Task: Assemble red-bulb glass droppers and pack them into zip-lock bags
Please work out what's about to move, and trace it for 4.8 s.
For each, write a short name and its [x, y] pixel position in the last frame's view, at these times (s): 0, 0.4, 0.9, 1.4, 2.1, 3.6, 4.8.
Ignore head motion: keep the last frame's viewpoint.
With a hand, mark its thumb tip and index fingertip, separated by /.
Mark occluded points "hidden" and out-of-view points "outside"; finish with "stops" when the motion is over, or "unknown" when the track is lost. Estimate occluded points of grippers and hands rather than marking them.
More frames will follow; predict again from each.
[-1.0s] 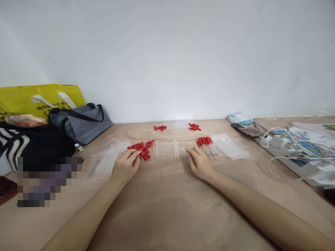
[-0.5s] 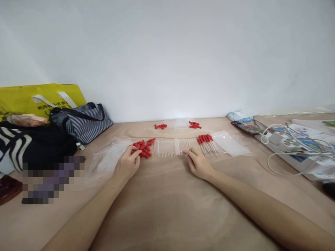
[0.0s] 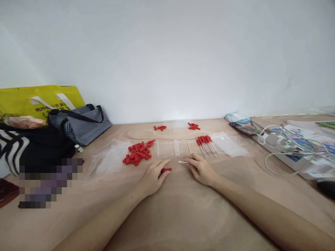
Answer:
red rubber bulb: [166, 170] [169, 167] [168, 171] [169, 175] [165, 170] [209, 144] [192, 142]
clear glass dropper tube: [184, 162] [178, 166] [177, 170] [178, 175] [177, 169] [213, 150] [196, 150]
left hand: [169, 171]/[172, 165] [171, 169]/[175, 168] [172, 172]/[175, 174] [174, 176]/[174, 180] [170, 170]/[171, 171] [167, 168]/[167, 159] [167, 169]/[168, 165]
right hand: [189, 166]/[182, 163] [184, 170]/[177, 166] [181, 175]/[174, 172] [180, 176]/[176, 178] [183, 170]/[179, 171] [207, 145]/[209, 143] [196, 149]/[199, 152]

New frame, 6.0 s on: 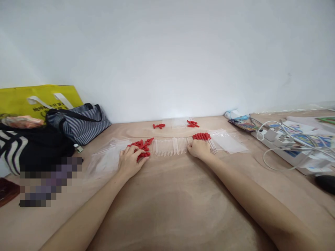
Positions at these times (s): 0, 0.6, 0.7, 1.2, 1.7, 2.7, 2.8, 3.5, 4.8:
red rubber bulb: [141, 155] [155, 158] [160, 163] [164, 161] [163, 160] [164, 169] [164, 168] [163, 166] [191, 137]
clear glass dropper tube: [187, 146] [180, 145] [181, 150] [175, 161] [175, 161] [175, 168] [175, 168] [175, 166] hidden
left hand: [147, 157]/[145, 155] [156, 162]/[159, 161] [161, 168]/[163, 169] [166, 163]/[170, 162] [167, 162]/[169, 163] [170, 171]/[170, 173] [170, 170]/[170, 173] [170, 167]/[172, 169] [149, 160]/[146, 156]
right hand: [190, 146]/[194, 148] [187, 151]/[183, 149] [188, 157]/[179, 151] [181, 162]/[178, 162] [180, 164]/[177, 165] [178, 169]/[177, 172] [178, 168]/[177, 171] [177, 169]/[176, 170] [188, 145]/[191, 148]

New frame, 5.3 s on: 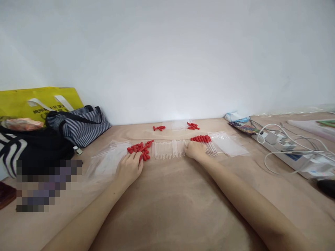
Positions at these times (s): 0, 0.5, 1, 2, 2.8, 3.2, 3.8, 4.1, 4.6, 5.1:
red rubber bulb: [141, 158] [162, 164] [166, 164] [162, 166] [163, 172] [163, 172] [162, 172] [163, 169] [163, 170] [185, 136]
clear glass dropper tube: [185, 147] [178, 161] [176, 162] [173, 166] [174, 169] [174, 170] [174, 170] [174, 169] [175, 169] [193, 142]
left hand: [141, 159]/[142, 156] [162, 166]/[165, 164] [167, 166]/[170, 164] [166, 166]/[167, 167] [169, 172]/[169, 175] [169, 173]/[169, 175] [168, 172]/[169, 172] [165, 170]/[169, 172] [167, 172]/[169, 173] [162, 170]/[163, 155]
right hand: [188, 148]/[190, 149] [189, 162]/[182, 159] [188, 166]/[177, 162] [181, 169]/[175, 168] [181, 170]/[176, 173] [178, 171]/[175, 174] [177, 170]/[173, 173] [178, 169]/[173, 172] [179, 170]/[174, 171] [195, 146]/[192, 145]

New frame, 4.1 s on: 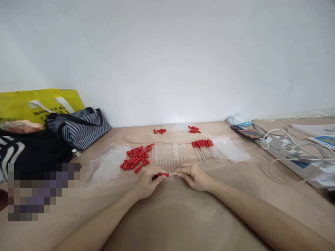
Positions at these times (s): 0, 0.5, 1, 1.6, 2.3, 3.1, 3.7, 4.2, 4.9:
red rubber bulb: [163, 175] [163, 176] [186, 140] [210, 145] [200, 146] [186, 146] stops
clear glass dropper tube: [175, 174] [175, 175] [194, 146] [214, 150] [205, 152] [192, 155] stops
red rubber bulb: hidden hidden hidden [142, 166] [152, 164] [166, 165] [167, 167] [168, 176] [168, 177]
clear glass dropper tube: hidden hidden hidden [185, 152] [184, 150] [181, 160] [176, 169] [176, 175] [177, 175]
left hand: [166, 176]/[169, 177] [168, 178]/[169, 178] [163, 175]/[163, 160] [147, 167]/[145, 165] [150, 167]/[154, 159] [167, 167]/[169, 166] [169, 170]/[171, 169] [171, 177]/[170, 180] [172, 179]/[173, 178]
right hand: [179, 175]/[174, 178] [180, 176]/[175, 177] [197, 151]/[194, 149] [209, 150]/[209, 147] [185, 150]/[184, 147] [186, 164]/[182, 164] [181, 174]/[176, 173] [181, 177]/[178, 178] [179, 178]/[176, 178]

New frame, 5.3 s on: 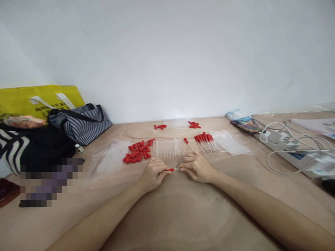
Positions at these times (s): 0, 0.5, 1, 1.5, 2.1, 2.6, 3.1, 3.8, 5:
red rubber bulb: [185, 140] [185, 140] [185, 140] [192, 138] hidden hidden hidden hidden hidden
red rubber bulb: [170, 170] [171, 170] [183, 139] [186, 140] [194, 136] [192, 136] stops
clear glass dropper tube: [178, 169] [179, 169] [191, 145] [194, 145] stops
red rubber bulb: hidden hidden hidden [146, 156] [157, 156] [160, 163] [162, 159] [168, 161] [170, 169]
clear glass dropper tube: hidden hidden hidden hidden hidden [184, 147] [183, 145] [178, 160] [178, 169]
left hand: [172, 171]/[171, 175] [172, 171]/[171, 176] [159, 160]/[156, 151] [150, 155]/[149, 153] [155, 161]/[160, 159] [163, 168]/[161, 166] [165, 163]/[163, 163] [172, 164]/[175, 161] [175, 171]/[174, 175]
right hand: [181, 170]/[180, 171] [181, 170]/[181, 171] [192, 148]/[189, 147] [195, 142]/[196, 144] [194, 143]/[195, 142] [186, 143]/[188, 144] [183, 143]/[186, 145] [184, 163]/[183, 164] [180, 169]/[179, 173]

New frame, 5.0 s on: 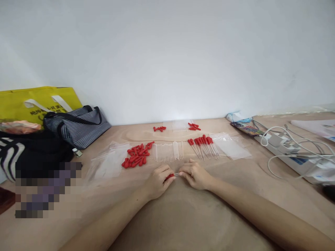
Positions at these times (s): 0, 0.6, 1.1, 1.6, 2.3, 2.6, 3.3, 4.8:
red rubber bulb: [170, 176] [169, 172] [189, 142] [189, 142] hidden hidden [188, 143] [188, 143]
clear glass dropper tube: [178, 174] [177, 171] [194, 150] [193, 149] hidden hidden [193, 152] [193, 152]
red rubber bulb: hidden hidden hidden hidden [138, 150] [146, 151] [170, 168] [169, 176]
clear glass dropper tube: hidden hidden hidden hidden [180, 149] [183, 147] [180, 167] [178, 173]
left hand: [175, 177]/[174, 181] [169, 173]/[173, 171] [163, 169]/[165, 170] [160, 166]/[162, 167] [143, 151]/[140, 155] [150, 152]/[149, 155] [171, 169]/[173, 171] [174, 175]/[175, 178]
right hand: [180, 175]/[179, 179] [183, 174]/[182, 175] [197, 149]/[196, 147] [193, 149]/[192, 148] [182, 150]/[184, 142] [184, 149]/[185, 143] [186, 170]/[180, 170] [181, 175]/[178, 176]

